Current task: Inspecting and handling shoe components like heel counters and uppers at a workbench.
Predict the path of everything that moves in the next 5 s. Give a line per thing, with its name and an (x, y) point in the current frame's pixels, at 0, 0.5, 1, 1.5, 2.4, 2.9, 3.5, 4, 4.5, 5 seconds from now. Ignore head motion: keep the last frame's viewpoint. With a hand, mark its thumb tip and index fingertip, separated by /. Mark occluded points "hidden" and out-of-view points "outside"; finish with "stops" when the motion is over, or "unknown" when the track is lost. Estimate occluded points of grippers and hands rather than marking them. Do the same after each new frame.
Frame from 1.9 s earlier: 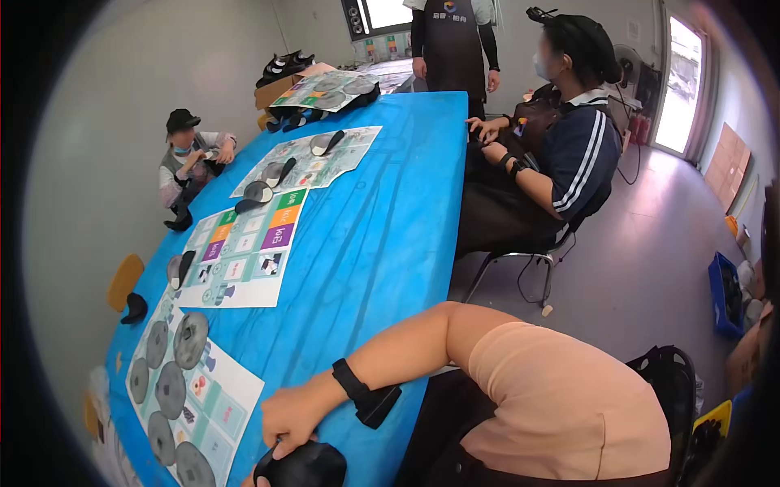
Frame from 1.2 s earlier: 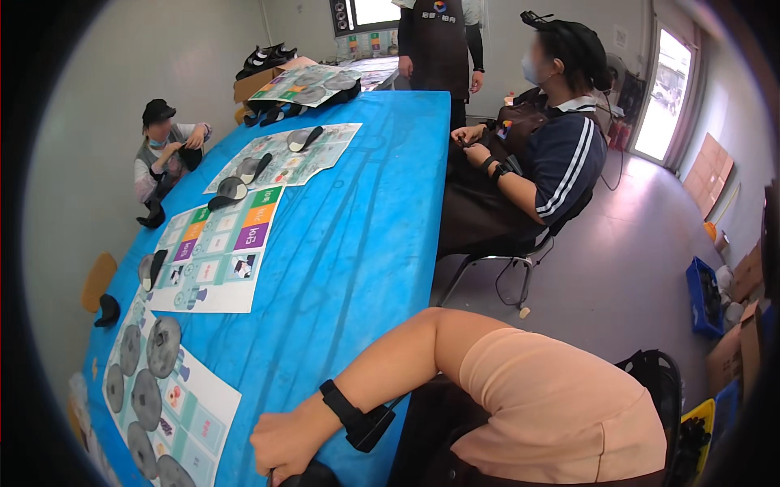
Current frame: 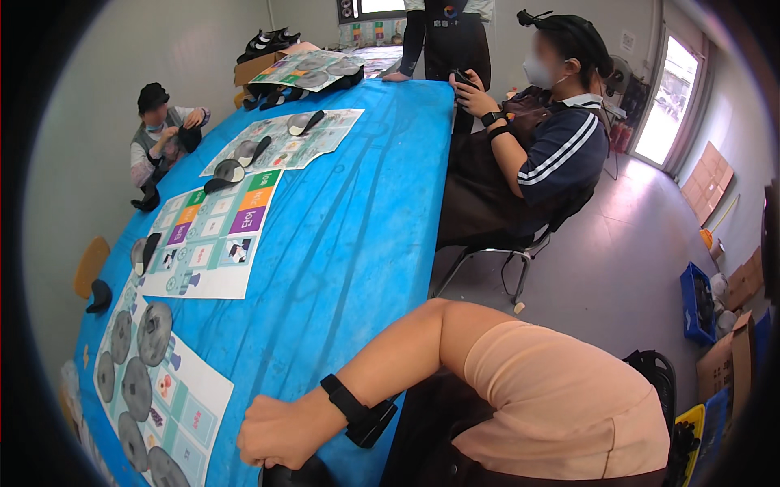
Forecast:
black padded heel piece: (296, 475) (289, 478) (294, 480) (296, 481) (301, 484) outside outside (287, 486) outside (229, 471)
left hand: outside (245, 486)/(228, 485) outside outside outside outside outside outside outside outside/(181, 472)
right hand: (277, 462)/(275, 457) (270, 468)/(266, 459) (273, 470)/(274, 459) (272, 469)/(270, 461) (277, 477)/(273, 469) (397, 428)/outside (275, 474)/(275, 464) (269, 485)/(266, 469) (245, 475)/(281, 476) (239, 472)/(282, 469)

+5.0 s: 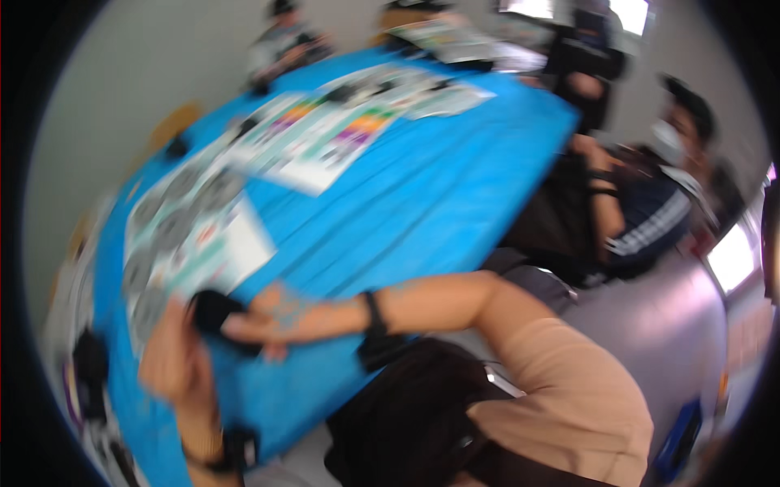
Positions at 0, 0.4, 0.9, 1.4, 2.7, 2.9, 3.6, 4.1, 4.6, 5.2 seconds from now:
black padded heel piece: (223, 321) (241, 306) (254, 336) (232, 298) (262, 332) (262, 334) (264, 335) (242, 288) (207, 321) (187, 325)
left hand: (183, 321)/(179, 296) (215, 285)/(189, 264) (225, 299)/(220, 289) (198, 299)/(187, 288) (228, 350)/(219, 333) (227, 356)/(215, 333) (246, 357)/(222, 317) (214, 325)/(219, 322) (189, 323)/(200, 326) (187, 324)/(192, 327)
right hand: (231, 327)/(268, 350) (244, 314)/(270, 334) (247, 305)/(284, 326) (256, 263)/(281, 301) (276, 314)/(257, 307) (271, 314)/(251, 306) (277, 289)/(254, 291) (273, 253)/(249, 251) (275, 313)/(234, 311) (192, 329)/(217, 306)

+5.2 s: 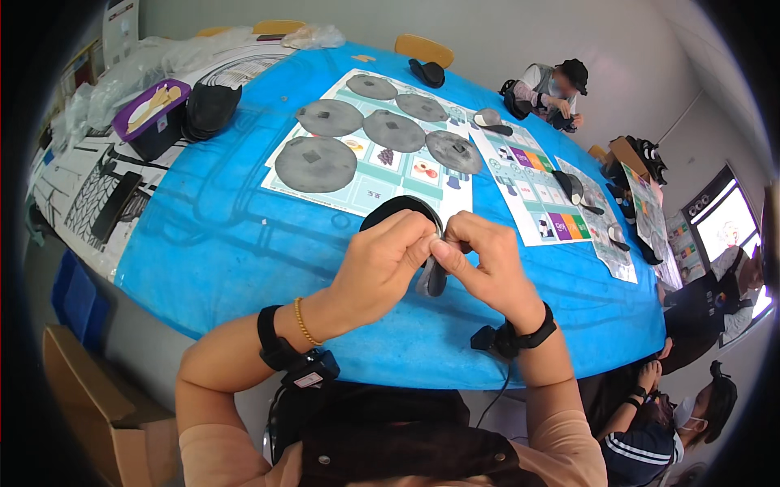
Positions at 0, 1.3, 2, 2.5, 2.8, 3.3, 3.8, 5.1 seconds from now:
black padded heel piece: (420, 237) (431, 239) (422, 237) (428, 239) (427, 233) (426, 244) (436, 270) (423, 295)
left hand: (432, 242)/(425, 245) (426, 254)/(423, 254) (431, 266)/(424, 258) (428, 276)/(435, 264) (426, 272)/(436, 260) (434, 282)/(438, 263) (436, 262)/(435, 251) (438, 262)/(429, 254)
right hand: (428, 249)/(452, 253) (450, 242)/(457, 261) (445, 263)/(461, 273) (450, 267)/(455, 277) (447, 262)/(449, 279) (451, 255)/(456, 274) (461, 243)/(468, 253) (449, 248)/(456, 244)

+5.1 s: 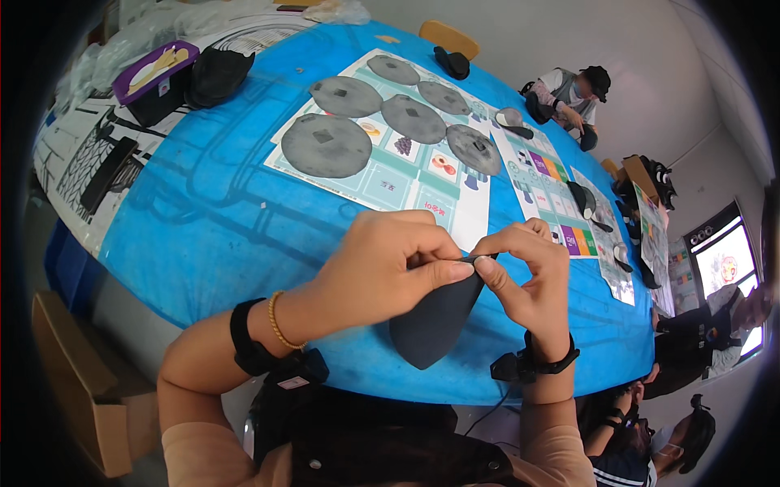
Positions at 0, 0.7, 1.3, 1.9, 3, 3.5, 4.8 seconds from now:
black padded heel piece: (436, 310) (458, 314) (446, 319) (459, 283) (457, 289) (462, 300) (443, 280)
left hand: (458, 277)/(448, 266) (463, 262)/(460, 266) (455, 268)/(448, 281) (443, 276)/(443, 256) (456, 290)/(423, 274) (445, 275)/(433, 271) (421, 223)/(399, 240)
right hand: (472, 262)/(479, 258) (500, 247)/(497, 247) (497, 259)/(492, 256) (488, 269)/(490, 253) (469, 270)/(469, 260) (456, 278)/(461, 265) (499, 231)/(462, 256)

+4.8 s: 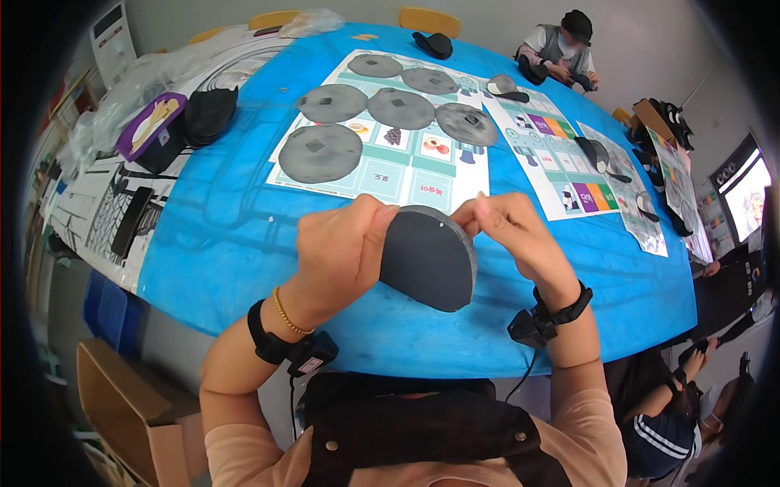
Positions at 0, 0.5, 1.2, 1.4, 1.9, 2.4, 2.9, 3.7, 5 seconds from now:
black padded heel piece: (427, 257) (401, 202) (433, 180) (429, 185) (422, 194) (438, 190) (440, 184) (386, 167) (422, 236)
left hand: (391, 208)/(377, 227) (345, 165)/(351, 183) (403, 197)/(391, 189) (403, 199)/(371, 201) (406, 198)/(355, 209) (406, 201)/(372, 210) (397, 189)/(387, 188) (365, 157)/(370, 164) (399, 220)/(386, 214)
right hand: (471, 201)/(450, 232) (447, 222)/(453, 237) (496, 170)/(467, 178) (484, 186)/(455, 181) (480, 179)/(447, 180) (488, 172)/(458, 177) (494, 168)/(463, 174) (468, 173)/(438, 203) (446, 218)/(443, 190)

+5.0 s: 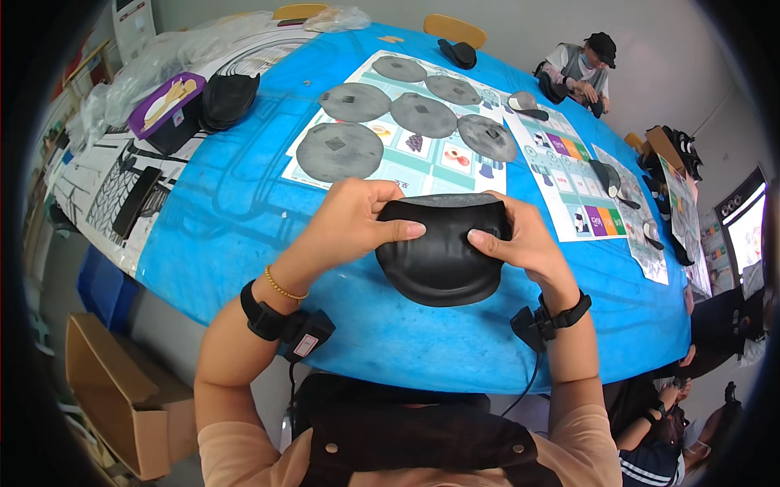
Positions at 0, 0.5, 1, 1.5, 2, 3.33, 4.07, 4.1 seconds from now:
black padded heel piece: (441, 248) (439, 242) (435, 273) (433, 216) (431, 220) (436, 224) (436, 247) (437, 250)
left hand: (421, 230)/(407, 222) (413, 199)/(368, 234) (428, 229)/(414, 222) (409, 208)/(395, 203) (395, 208)/(390, 202) (410, 201)/(383, 221) (426, 233)/(413, 222) (426, 234)/(414, 224)
right hand: (467, 232)/(465, 203) (462, 221)/(463, 238) (460, 232)/(487, 262) (464, 219)/(468, 251) (444, 233)/(453, 270) (456, 229)/(459, 207) (443, 235)/(448, 217) (443, 236)/(448, 221)

